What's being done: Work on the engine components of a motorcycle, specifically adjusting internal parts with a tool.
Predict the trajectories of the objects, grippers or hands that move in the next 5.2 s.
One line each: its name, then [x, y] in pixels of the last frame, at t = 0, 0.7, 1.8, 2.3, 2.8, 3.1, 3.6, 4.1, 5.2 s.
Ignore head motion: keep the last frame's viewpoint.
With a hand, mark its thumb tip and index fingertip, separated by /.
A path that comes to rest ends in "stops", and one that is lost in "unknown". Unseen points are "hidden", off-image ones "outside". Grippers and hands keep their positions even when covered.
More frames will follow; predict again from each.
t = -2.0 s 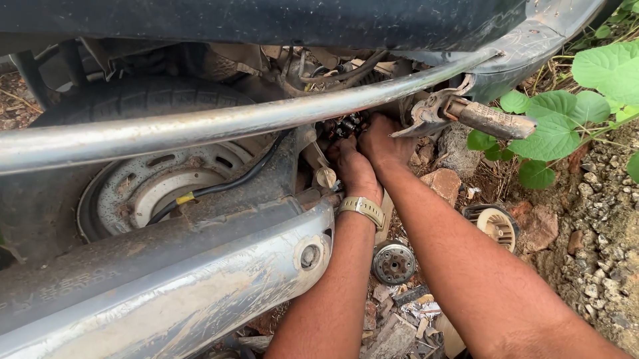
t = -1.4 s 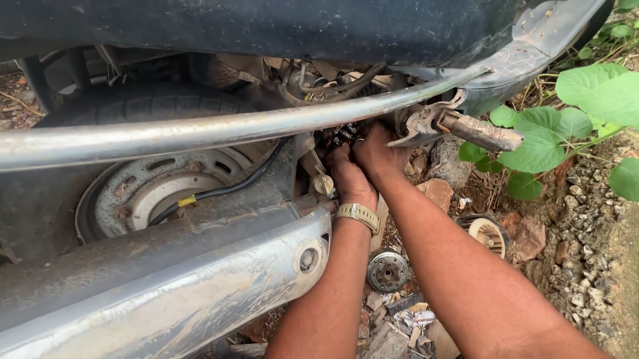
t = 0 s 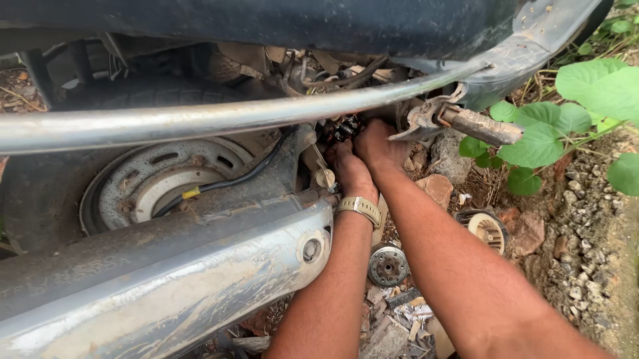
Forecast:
metal T-handle socket wrench: hidden hidden hidden hidden hidden outside [518, 210] [486, 194] [484, 190]
left hand: [345, 146]/[353, 140] [349, 138]/[357, 131] outside unknown
right hand: [367, 136]/[376, 130] [369, 136]/[376, 125] [463, 214]/[463, 201] [434, 172]/[430, 168] [580, 225]/[593, 203] outside [557, 261]/[561, 229] [523, 241]/[521, 216] [549, 209]/[569, 175]

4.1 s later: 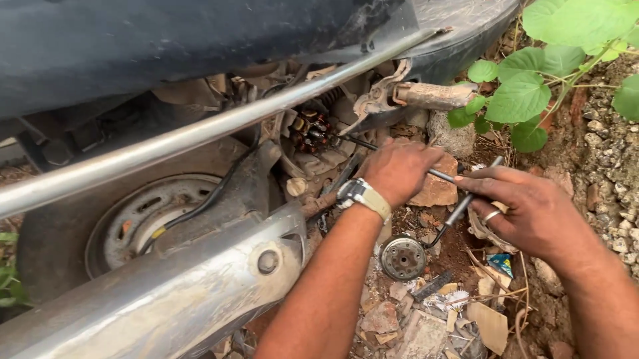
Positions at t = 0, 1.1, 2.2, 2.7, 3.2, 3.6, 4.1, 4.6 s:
metal T-handle socket wrench: [424, 168] [421, 164] [421, 164] [416, 166] [415, 164] [416, 162] [416, 163] [447, 170]
left hand: [427, 162]/[436, 158] [444, 163]/[445, 162] [429, 161]/[433, 158] [427, 159]/[427, 159] [427, 158]/[428, 158] [423, 156]/[422, 155] [421, 155]/[423, 152] [444, 162]/[445, 160]
right hand: [469, 208]/[459, 182] [482, 167]/[486, 127] [471, 227]/[458, 206] [494, 205]/[474, 166] [482, 204]/[468, 173] [478, 204]/[469, 166] [482, 188]/[486, 131] [474, 172]/[467, 158]

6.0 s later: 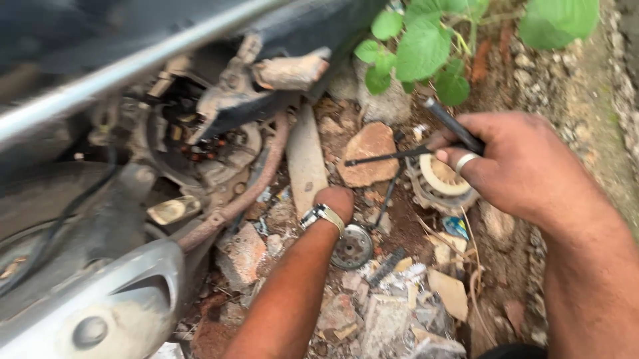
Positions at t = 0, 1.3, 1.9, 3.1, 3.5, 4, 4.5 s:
metal T-handle socket wrench: [409, 153] [364, 149] [308, 167] [295, 182] [305, 151] [351, 151] [348, 152]
left hand: [344, 202]/[345, 204] [236, 157]/[241, 151] [229, 158]/[226, 145] [265, 152]/[264, 142] [237, 135]/[252, 128] [212, 151]/[212, 147] [247, 153]/[236, 166]
right hand: [450, 158]/[444, 152] [432, 152]/[420, 140] [354, 193]/[347, 174] [332, 222]/[302, 179] [337, 175]/[332, 156] [409, 164]/[395, 152] [398, 165]/[386, 155]

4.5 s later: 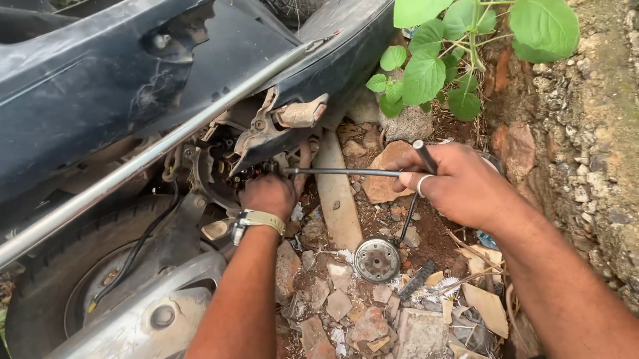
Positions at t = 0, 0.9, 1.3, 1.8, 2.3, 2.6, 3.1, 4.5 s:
metal T-handle socket wrench: [359, 172] [358, 179] [363, 170] [395, 153] [383, 161] [384, 166] [385, 167] [389, 156]
left hand: [285, 180]/[278, 192] [287, 185]/[278, 184] [256, 175]/[262, 183] [266, 167]/[264, 176] [275, 173]/[279, 169] [277, 169]/[284, 161] [277, 183]/[278, 170] [289, 178]/[291, 180]
right hand: [402, 178]/[393, 171] [397, 186]/[390, 177] [405, 179]/[397, 170] [439, 155]/[425, 149] [425, 166]/[418, 163] [425, 170]/[418, 167] [429, 173]/[420, 171] [436, 158]/[422, 153]

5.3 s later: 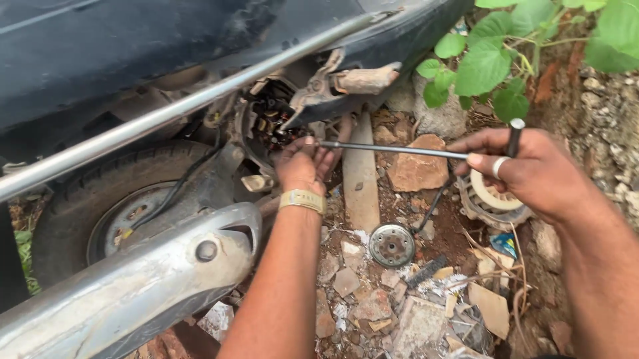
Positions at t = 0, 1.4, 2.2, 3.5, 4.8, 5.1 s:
metal T-handle socket wrench: [409, 150] [357, 156] [347, 160] [353, 160] [353, 163] [361, 171]
left hand: [309, 137]/[307, 140] [318, 136]/[295, 149] [305, 153]/[299, 159] [308, 159]/[299, 164] [356, 171]/[347, 151] [346, 175]/[349, 162]
right hand: [470, 162]/[454, 151] [384, 175]/[379, 169] [383, 181]/[377, 167] [400, 187]/[377, 166] [390, 171]/[386, 164] [423, 169]/[431, 142]

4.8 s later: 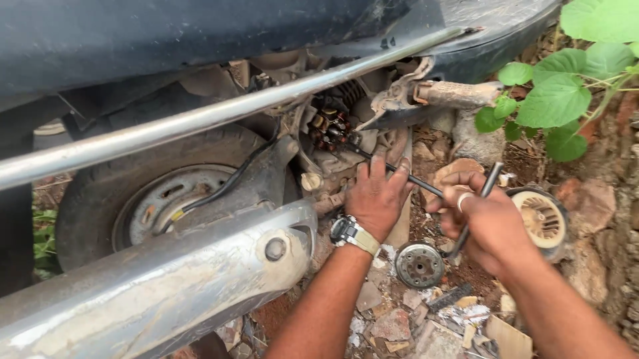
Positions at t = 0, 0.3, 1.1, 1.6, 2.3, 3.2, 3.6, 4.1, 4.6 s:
metal T-handle socket wrench: [409, 178] [416, 188] [418, 184] [420, 184] [419, 185] [418, 187] [419, 191] [413, 187] [411, 182]
left hand: [412, 187]/[406, 165] [397, 189]/[403, 176] [395, 185]/[400, 168] [388, 182]/[395, 165] [389, 182]/[393, 163] [389, 184]/[396, 156] stops
right hand: [451, 194]/[443, 185] [492, 198]/[501, 172] [487, 221]/[496, 229] [480, 258]/[472, 234] [490, 253]/[480, 228] [482, 261]/[466, 228] [482, 265]/[455, 235] [476, 268]/[452, 227] [474, 261]/[447, 227]

